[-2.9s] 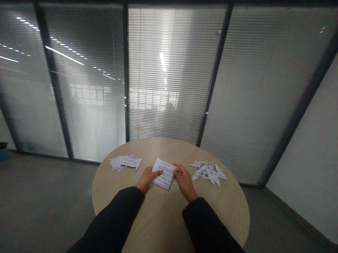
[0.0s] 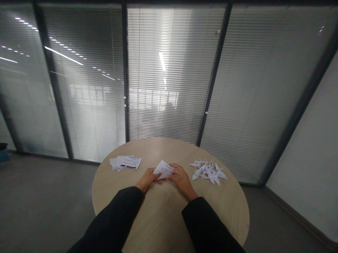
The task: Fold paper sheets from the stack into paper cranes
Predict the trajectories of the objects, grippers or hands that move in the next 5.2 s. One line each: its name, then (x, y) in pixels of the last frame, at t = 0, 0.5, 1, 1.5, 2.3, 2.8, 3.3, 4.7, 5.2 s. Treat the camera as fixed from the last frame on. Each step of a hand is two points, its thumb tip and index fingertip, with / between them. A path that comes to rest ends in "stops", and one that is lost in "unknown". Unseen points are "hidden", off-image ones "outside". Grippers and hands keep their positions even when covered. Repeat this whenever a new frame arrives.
printed square paper sheet: (163, 171) (166, 174) (166, 173) (166, 174) (169, 178) (169, 177) (169, 177) (171, 173) (165, 174)
left hand: (165, 174)/(166, 173) (167, 177)/(169, 177) (166, 173)/(168, 173) (168, 176)/(167, 175) (168, 178)/(166, 180) (168, 178)/(166, 179) (168, 178)/(165, 179) (161, 165)/(162, 169) (157, 162)/(158, 165)
right hand: (167, 176)/(169, 176) (169, 175)/(171, 166) (170, 173)/(170, 172) (170, 172)/(170, 174) (171, 170)/(171, 171) (171, 170)/(170, 170) (172, 169)/(170, 170) (176, 166)/(175, 167) (171, 170)/(170, 171)

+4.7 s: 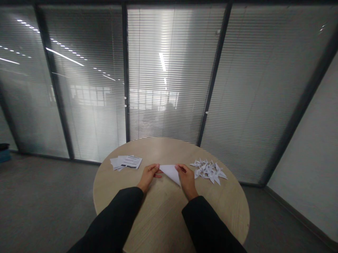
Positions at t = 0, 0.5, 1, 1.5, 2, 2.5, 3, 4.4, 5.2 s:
printed square paper sheet: (171, 173) (165, 174) (164, 174) (166, 171) (165, 171) (165, 171) (165, 171) (168, 168) (169, 166)
left hand: (161, 165)/(162, 168) (157, 162)/(159, 165) (165, 169)/(165, 171) (166, 171)/(167, 173) (167, 172)/(168, 176) (168, 173)/(169, 181) (168, 175)/(171, 184) (170, 181)/(171, 187) (171, 182)/(169, 190)

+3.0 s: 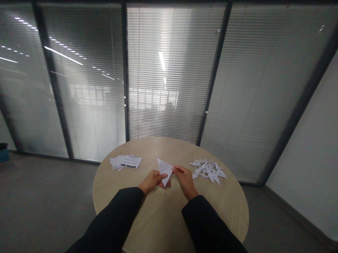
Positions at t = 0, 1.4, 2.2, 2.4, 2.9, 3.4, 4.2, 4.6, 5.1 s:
printed square paper sheet: (165, 171) (168, 167) (169, 165) (169, 164) (167, 167) (166, 168) (164, 173) (164, 175) (163, 176)
left hand: (168, 174)/(171, 183) (170, 181)/(171, 186) (171, 181)/(169, 189) (171, 178)/(166, 189) (170, 176)/(170, 180) (167, 173)/(169, 178) (164, 169)/(167, 171) (163, 168)/(165, 169) (161, 166)/(163, 163)

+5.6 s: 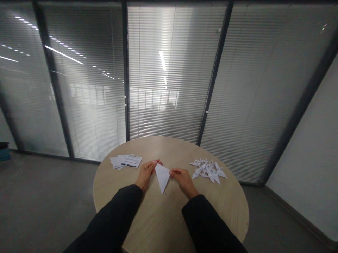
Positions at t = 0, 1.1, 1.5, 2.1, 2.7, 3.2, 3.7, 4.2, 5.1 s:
printed square paper sheet: (162, 177) (156, 180) (156, 180) (165, 167) (164, 167) (161, 168) (164, 170) (169, 172) (170, 178)
left hand: (158, 162)/(160, 161) (155, 162)/(158, 166) (156, 163)/(159, 167) (167, 174)/(165, 162) (166, 171)/(167, 165) (161, 166)/(162, 163) (163, 168)/(164, 166) (166, 175)/(168, 173) (164, 169)/(167, 169)
right hand: (169, 172)/(169, 174) (162, 180)/(164, 183) (162, 182)/(165, 185) (168, 171)/(171, 176) (168, 171)/(170, 176) (172, 169)/(174, 174) (169, 170)/(168, 171) (176, 166)/(177, 163) (174, 167)/(172, 166)

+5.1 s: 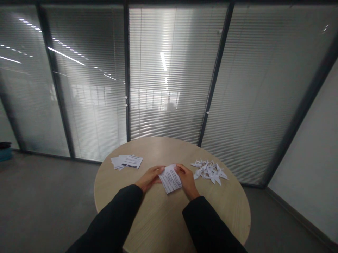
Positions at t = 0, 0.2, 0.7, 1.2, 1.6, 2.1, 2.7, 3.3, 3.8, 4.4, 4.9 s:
printed square paper sheet: (171, 179) (170, 180) (166, 171) stops
left hand: (165, 170)/(168, 170) (167, 176)/(168, 177) (163, 168)/(164, 170) (162, 167)/(163, 169) (162, 167)/(162, 169) (161, 167)/(160, 167) (160, 167)/(158, 167) (160, 167)/(159, 167) (160, 166)/(159, 166) (159, 165)/(160, 164) (159, 165)/(159, 162)

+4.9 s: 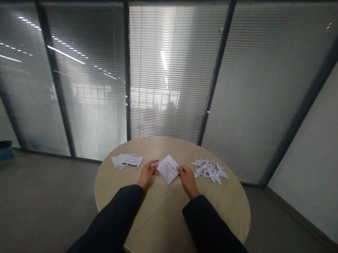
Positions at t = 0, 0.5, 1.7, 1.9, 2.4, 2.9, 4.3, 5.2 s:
left hand: (159, 164)/(159, 161) (160, 165)/(160, 162) (160, 166)/(161, 161) (161, 166)/(162, 161) (158, 170)/(164, 164) (160, 174)/(164, 163) (167, 172)/(164, 165) (168, 173)/(163, 171)
right hand: (178, 166)/(176, 171) (177, 167)/(174, 170) (177, 167)/(174, 163) (177, 169)/(171, 168) (178, 174)/(171, 166) (175, 173)/(171, 165) (170, 171)/(173, 166) (171, 170)/(170, 175)

